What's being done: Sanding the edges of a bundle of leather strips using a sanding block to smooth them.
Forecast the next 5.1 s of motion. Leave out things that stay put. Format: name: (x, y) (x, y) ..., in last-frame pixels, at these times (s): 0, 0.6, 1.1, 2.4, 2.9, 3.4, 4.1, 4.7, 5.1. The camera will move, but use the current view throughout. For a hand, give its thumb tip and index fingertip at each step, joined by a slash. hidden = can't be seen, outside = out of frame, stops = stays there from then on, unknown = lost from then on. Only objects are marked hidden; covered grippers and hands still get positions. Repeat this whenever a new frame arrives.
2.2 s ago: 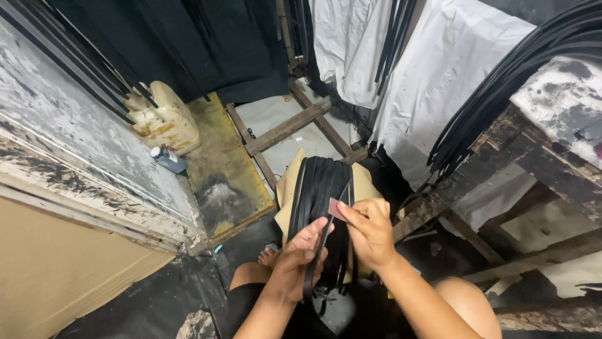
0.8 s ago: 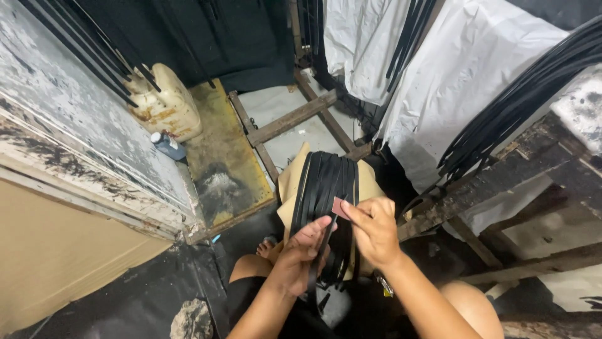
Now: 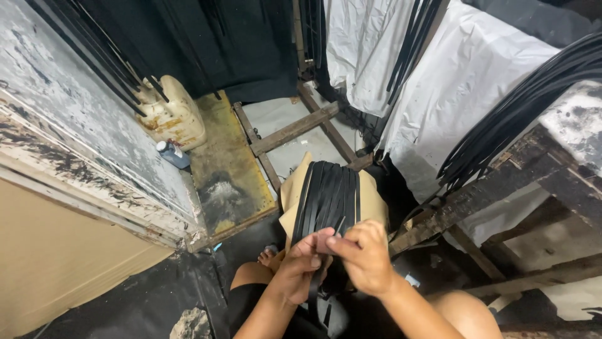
small reddish-brown sanding block: (325, 243) (345, 246) (531, 140) outside outside outside (454, 267) (361, 207) (367, 182)
black leather strip: (322, 259) (330, 222) (403, 185) outside outside outside hidden hidden hidden
black leather strip: hidden hidden hidden hidden hidden hidden hidden (317, 221) (339, 238)
left hand: (322, 260)/(334, 231) (328, 243)/(320, 207) (343, 235)/(347, 216) (590, 22)/(595, 18) (491, 83)/(495, 70) (312, 213)/(313, 205) (302, 251)/(296, 246) (316, 231)/(313, 221) (325, 293)/(335, 288)
right hand: (340, 236)/(337, 245) (326, 258)/(334, 240) (485, 155)/(507, 149) outside outside outside (391, 199)/(389, 185) (350, 213)/(352, 210) (349, 192)/(356, 185)

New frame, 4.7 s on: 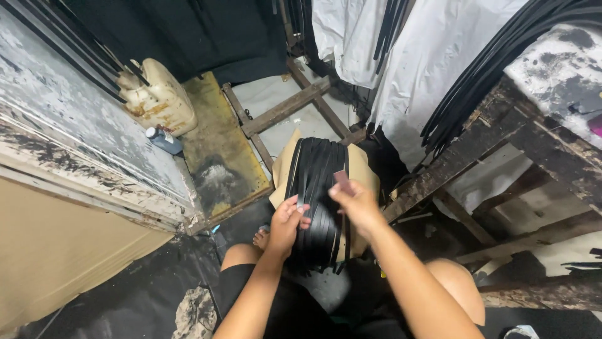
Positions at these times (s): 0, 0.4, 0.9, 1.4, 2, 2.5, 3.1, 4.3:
small reddish-brown sanding block: (343, 183) (347, 157) (367, 139) (345, 172) (313, 190) (302, 236) (300, 227) (292, 252)
black leather strip: (302, 200) (320, 215) (321, 202) (328, 233) (290, 217) (306, 220) (298, 246) (300, 232)
left hand: (300, 209)/(299, 199) (308, 270)/(319, 264) (276, 292)/(283, 281) unknown
right hand: (332, 190)/(335, 186) (328, 168)/(335, 160) (352, 147)/(356, 141) (339, 175)/(340, 175) (324, 214)/(320, 190) (327, 233)/(307, 232) (297, 237)/(309, 252) (287, 245)/(313, 263)

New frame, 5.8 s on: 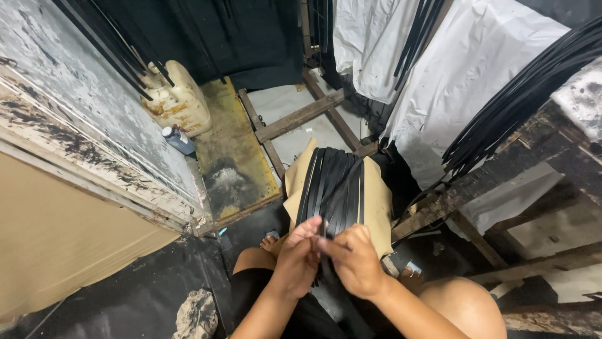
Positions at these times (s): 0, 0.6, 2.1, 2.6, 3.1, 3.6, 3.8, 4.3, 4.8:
small reddish-brown sanding block: (319, 243) (320, 245) (323, 222) (318, 242) (331, 214) (327, 217) (331, 211) (325, 218) (317, 241)
black leather strip: (323, 233) (319, 235) (321, 246) (319, 235) (323, 243) (319, 242) (319, 240) (324, 244) (313, 247)
right hand: (336, 245)/(323, 239) (326, 243)/(329, 247) (341, 230)/(326, 220) (322, 239)/(326, 240) (346, 222)/(334, 212) (333, 228)/(331, 222) (335, 226)/(326, 217) (339, 229)/(329, 219) (325, 240)/(319, 237)

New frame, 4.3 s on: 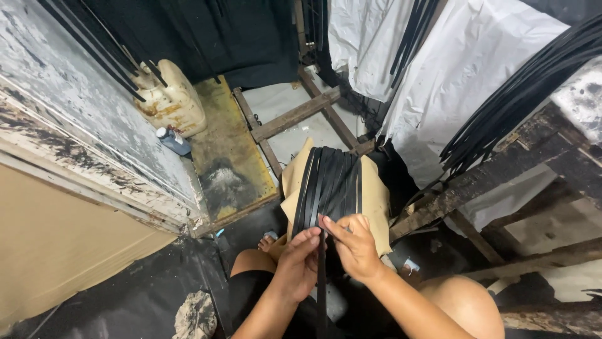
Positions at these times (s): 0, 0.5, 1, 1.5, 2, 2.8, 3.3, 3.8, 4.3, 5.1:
small reddish-brown sanding block: (323, 221) (315, 244) (321, 217) (320, 222) (321, 219) (321, 218) (320, 227) (320, 227) (317, 241) (317, 230)
left hand: (315, 237)/(319, 229) (310, 245)/(315, 221) (312, 245)/(315, 220) (312, 237)/(313, 216) (312, 243)/(315, 217) (312, 241)/(315, 216) (313, 243)/(316, 216) stops
right hand: (337, 231)/(326, 222) (323, 243)/(317, 240) (337, 228)/(325, 215) (336, 234)/(326, 221) (337, 231)/(321, 222) (335, 231)/(322, 221) (336, 238)/(319, 228) (334, 232)/(321, 225) (323, 239)/(319, 240) (330, 234)/(321, 223)

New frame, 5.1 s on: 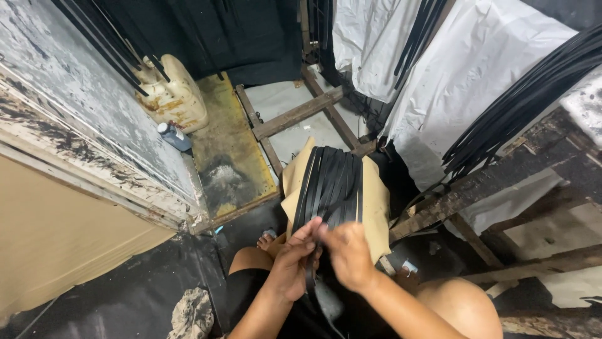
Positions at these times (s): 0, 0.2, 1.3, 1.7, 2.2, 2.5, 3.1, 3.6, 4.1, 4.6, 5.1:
small reddish-brown sanding block: (320, 231) (330, 213) (317, 246) (327, 220) (318, 244) (329, 216) (317, 244) (340, 204) (354, 190) (333, 187) (310, 193)
black leather strip: (312, 247) (320, 241) (317, 237) (322, 246) (318, 236) (322, 242) (317, 235) (317, 243) (331, 237) (331, 229) (319, 234)
left hand: (314, 245)/(321, 219) (315, 247)/(321, 221) (313, 244)/(318, 220) (315, 237)/(321, 228) (315, 248)/(319, 221) (314, 246)/(321, 224) (313, 247)/(319, 220) (311, 253)/(317, 224) (315, 266)/(327, 239) (318, 259)/(323, 253) (311, 256)/(317, 246)
right hand: (333, 235)/(324, 224) (335, 218)/(343, 235) (323, 240)/(327, 249) (341, 228)/(331, 218) (321, 237)/(331, 253) (341, 227)/(333, 215) (322, 237)/(330, 250) (351, 218)/(346, 200) (360, 207)/(356, 191) (346, 196)/(338, 181) (326, 205)/(315, 185)

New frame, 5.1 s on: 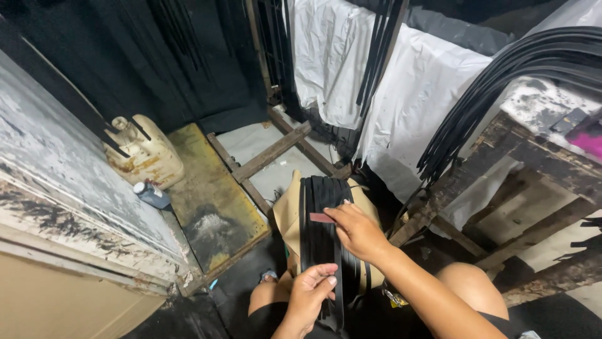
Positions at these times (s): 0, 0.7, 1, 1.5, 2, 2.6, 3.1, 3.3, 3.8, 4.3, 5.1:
small reddish-brown sanding block: (322, 218) (338, 195) (327, 221) (325, 228) (336, 210) (316, 240) (330, 213) (324, 224) (323, 217) (325, 218) (333, 208)
black leather strip: (338, 254) (323, 232) (323, 237) (324, 237) (327, 236) (319, 233) (326, 240) (326, 247) (318, 244) (326, 248) (328, 242)
left hand: (334, 278)/(336, 267) (321, 241)/(320, 215) (322, 229)/(323, 203) (321, 233)/(326, 210) (322, 241)/(327, 220) (320, 238)/(321, 214) (321, 240)/(327, 223) (321, 236)/(322, 228) (314, 247)/(318, 224) (320, 241)/(321, 232) (324, 242)/(326, 221)
right hand: (338, 225)/(325, 209) (347, 208)/(343, 191) (347, 225)/(334, 213) (333, 218)/(344, 237) (351, 217)/(339, 205) (334, 235)/(321, 227) (348, 221)/(335, 209) (341, 231)/(327, 221) (329, 224)/(326, 230) (342, 226)/(329, 215) (346, 221)/(337, 207)

